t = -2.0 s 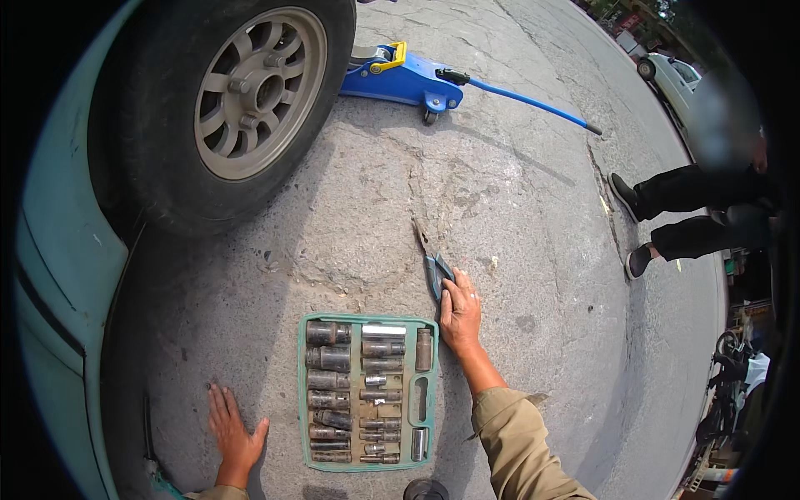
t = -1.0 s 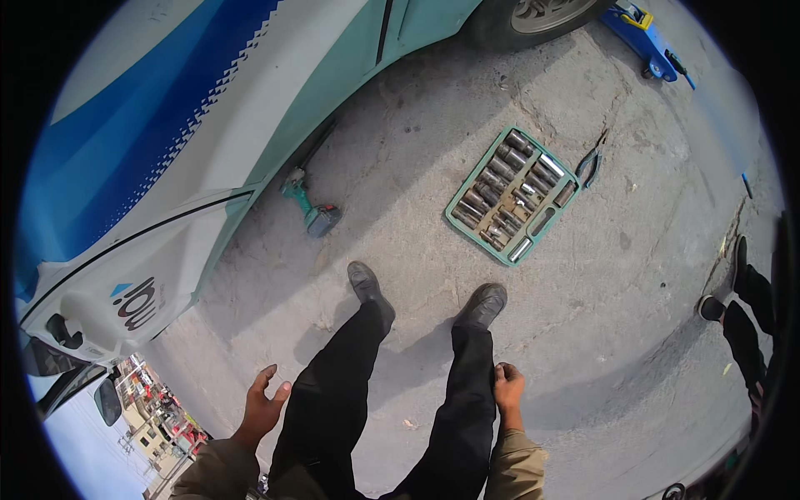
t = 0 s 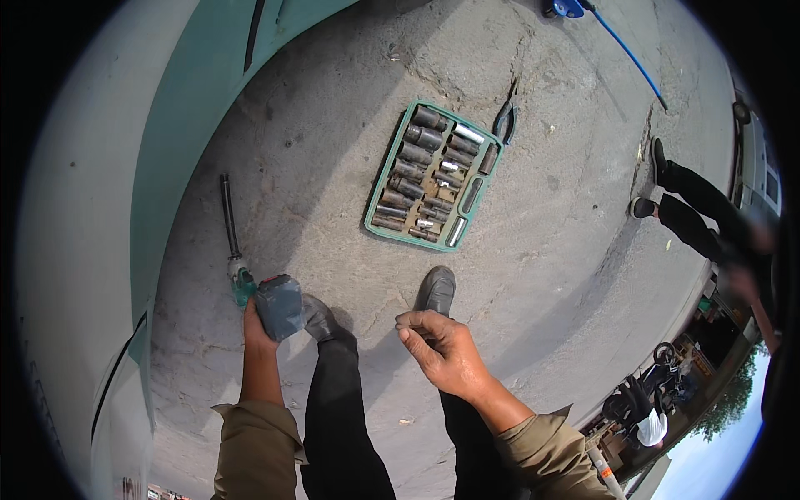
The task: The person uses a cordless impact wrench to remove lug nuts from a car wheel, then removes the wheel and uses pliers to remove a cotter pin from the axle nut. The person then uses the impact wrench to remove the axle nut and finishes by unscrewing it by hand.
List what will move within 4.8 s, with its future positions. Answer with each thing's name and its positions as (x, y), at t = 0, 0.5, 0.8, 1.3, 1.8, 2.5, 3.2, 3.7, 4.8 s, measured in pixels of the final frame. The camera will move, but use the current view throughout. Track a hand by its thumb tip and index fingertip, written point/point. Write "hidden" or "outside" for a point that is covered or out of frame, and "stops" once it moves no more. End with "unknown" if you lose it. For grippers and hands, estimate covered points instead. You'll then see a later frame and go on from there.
green cordless impact wrench: (260, 297) (426, 376) (582, 307) (616, 331) (552, 119) (535, 107) (527, 112) stops
long dark socket extension: (229, 215) (439, 254) (579, 219) (440, 293) (447, 185) (457, 189) stops
left hand: (256, 292)/(273, 283) (439, 374)/(408, 365) (537, 378)/(525, 354) (423, 297)/(412, 310) (438, 218)/(427, 205) (337, 221)/(330, 224) (366, 220)/(359, 222) (370, 224)/(361, 224) (368, 245)/(372, 238)
right hand: (404, 335)/(403, 326) (425, 400)/(435, 334) (539, 335)/(533, 307) (606, 338)/(571, 312) (552, 135)/(549, 127) (546, 120)/(539, 96) (540, 128)/(535, 100) stops

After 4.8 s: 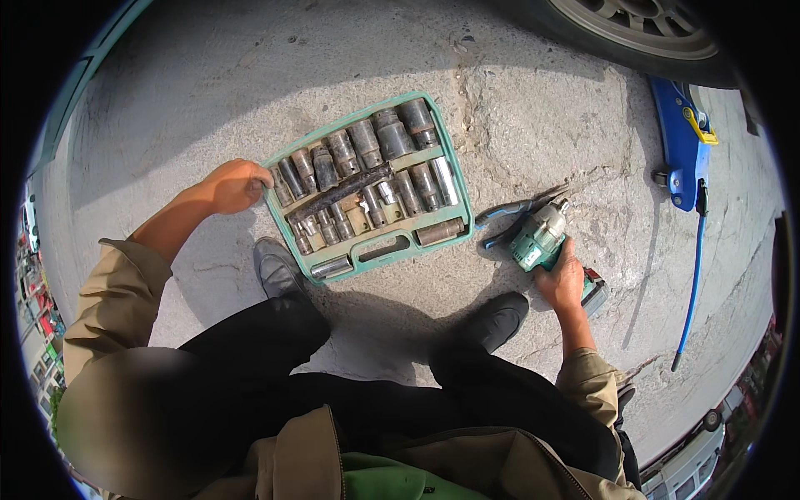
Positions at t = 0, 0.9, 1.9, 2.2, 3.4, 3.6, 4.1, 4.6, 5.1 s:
green cordless impact wrench: (546, 245) (528, 245) (546, 246) (545, 243) (539, 245) stops
chrome deep socket: (331, 266) (331, 266) (338, 267) (350, 262) (461, 219) (487, 225) (515, 223) (492, 202) (494, 211)
left hand: (255, 189)/(266, 189) (402, 236)/(432, 233) (311, 276)/(327, 262) (331, 283)/(342, 265) (444, 162)/(464, 206) (464, 184)/(487, 195) (508, 230)/(497, 190) (458, 149)/(491, 185) (485, 181)/(476, 181)
right hand: (542, 268)/(562, 240) (524, 268)/(544, 246) (541, 267)/(561, 238) (539, 266)/(560, 240) (533, 266)/(558, 236) stops

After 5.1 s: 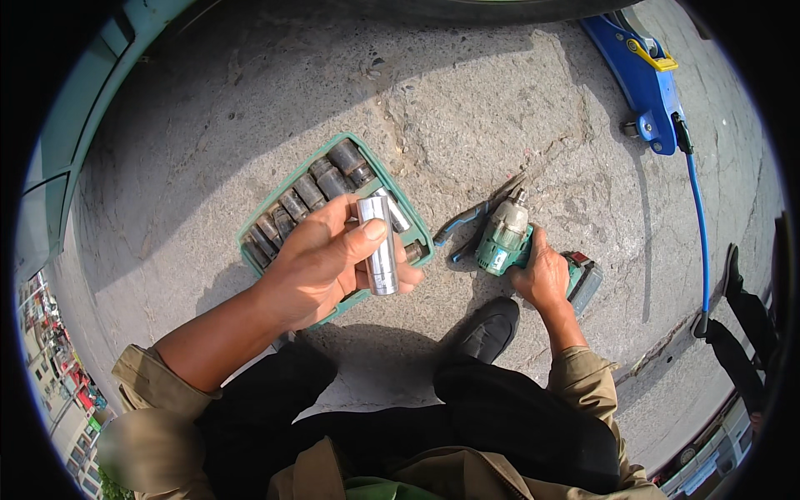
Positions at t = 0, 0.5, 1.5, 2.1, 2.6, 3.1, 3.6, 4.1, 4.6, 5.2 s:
green cordless impact wrench: (514, 242) (514, 243) (526, 231) (536, 226) (534, 226) (532, 228) (533, 227) (533, 227) (578, 200) (549, 127)
chrome deep socket: (379, 245) (383, 254) (438, 79) outside outside outside outside outside outside outside
left hand: (374, 216)/(388, 212) (397, 231)/(390, 224) (426, 88)/(419, 79) outside outside outside outside outside outside outside/(303, 15)
right hand: (518, 267)/(530, 227) (518, 267)/(531, 227) (525, 258)/(538, 226) (536, 250)/(551, 234) (532, 250)/(550, 235) (530, 251)/(549, 237) unknown

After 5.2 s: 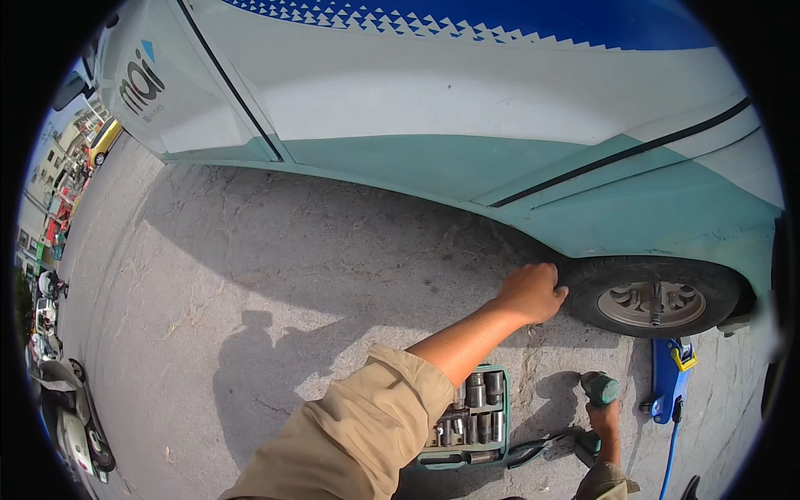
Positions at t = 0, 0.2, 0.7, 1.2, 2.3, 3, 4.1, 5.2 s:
green cordless impact wrench: (598, 395) (597, 399) (588, 395) (624, 388) (612, 371) (619, 366) (622, 368) (592, 470)
chrome deep socket: (656, 306) (656, 306) (656, 306) (660, 302) (656, 306) (650, 299) (655, 304) (597, 422)
left hand: (563, 290)/(547, 289) (564, 286)/(547, 287) (598, 331)/(585, 316) (646, 293)/(634, 306) (656, 294)/(640, 301) (634, 301)/(655, 279) (647, 282)/(624, 206) (556, 407)/(556, 394)
right hand: (588, 403)/(593, 387) (584, 407)/(591, 389) (580, 405)/(587, 406) (605, 384)/(608, 377) (607, 357)/(617, 348) (605, 350)/(604, 347) (607, 350)/(604, 351) (576, 473)/(580, 464)

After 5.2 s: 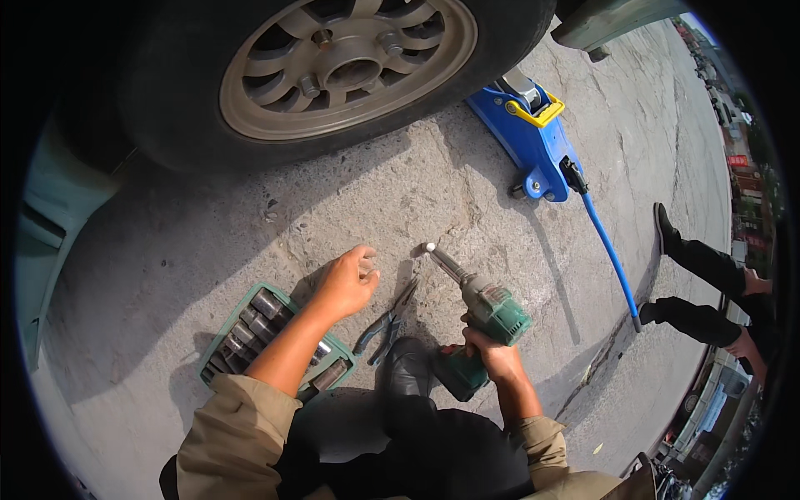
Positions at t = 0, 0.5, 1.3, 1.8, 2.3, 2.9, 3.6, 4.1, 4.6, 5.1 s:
green cordless impact wrench: (488, 322) (500, 329) (371, 219) (356, 224) (342, 215) (357, 235) (454, 334) (455, 340) stops
chrome deep socket: (448, 264) (456, 269) (333, 123) (325, 125) (323, 118) (334, 136) (425, 274) (428, 280) (429, 289) (415, 282)
left hand: (376, 276)/(371, 257) (369, 245)/(361, 221) (225, 93)/(134, 66) (217, 90)/(140, 54) (223, 79)/(149, 41) (237, 87)/(145, 46) (218, 71)/(125, 35) (227, 61)/(130, 20) (369, 234)/(376, 221) (391, 258)/(402, 259)
right hand: (465, 337)/(464, 322) (476, 348)/(476, 331) (330, 229)/(329, 209) (314, 229)/(323, 208) (291, 215)/(299, 215) (308, 239)/(316, 224) (430, 343)/(426, 331) (437, 352)/(428, 337) (440, 355)/(430, 341) (434, 365)/(417, 347)

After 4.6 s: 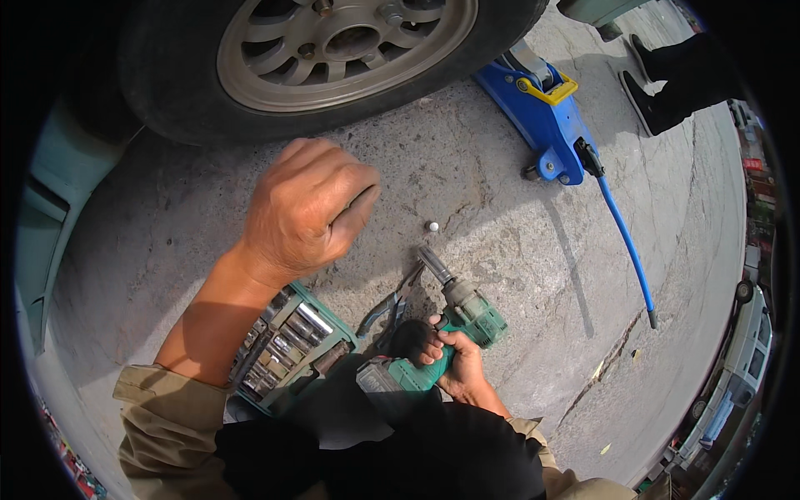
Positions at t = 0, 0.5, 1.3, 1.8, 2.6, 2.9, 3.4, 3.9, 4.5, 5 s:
green cordless impact wrench: (460, 325) (460, 321) (493, 312) (489, 305) (490, 312) (483, 322) (473, 346) (490, 303) (441, 150) (419, 153)
chrome deep socket: (435, 265) (419, 256) (435, 256) (471, 241) (502, 241) (487, 255) (456, 281) (443, 230) (415, 46) (401, 41)
chrome lug nut: hidden hidden hidden hidden hidden (487, 217) (435, 230) (435, 230) hidden hidden
left hand: (365, 196)/(371, 180) (394, 229)/(406, 231) (395, 231)/(405, 228) (361, 220)/(361, 222) (353, 225)/(354, 227) (349, 229)/(350, 230) (391, 255)/(389, 260) (372, 227)/(361, 215) unknown
right hand: (444, 336)/(434, 321) (436, 345)/(420, 326) (467, 336)/(458, 318) (500, 303)/(502, 290) (496, 311)/(502, 293) (492, 318)/(498, 300) (486, 343)/(484, 322) (477, 328)/(483, 290) (386, 152)/(389, 135) (368, 141)/(361, 128)

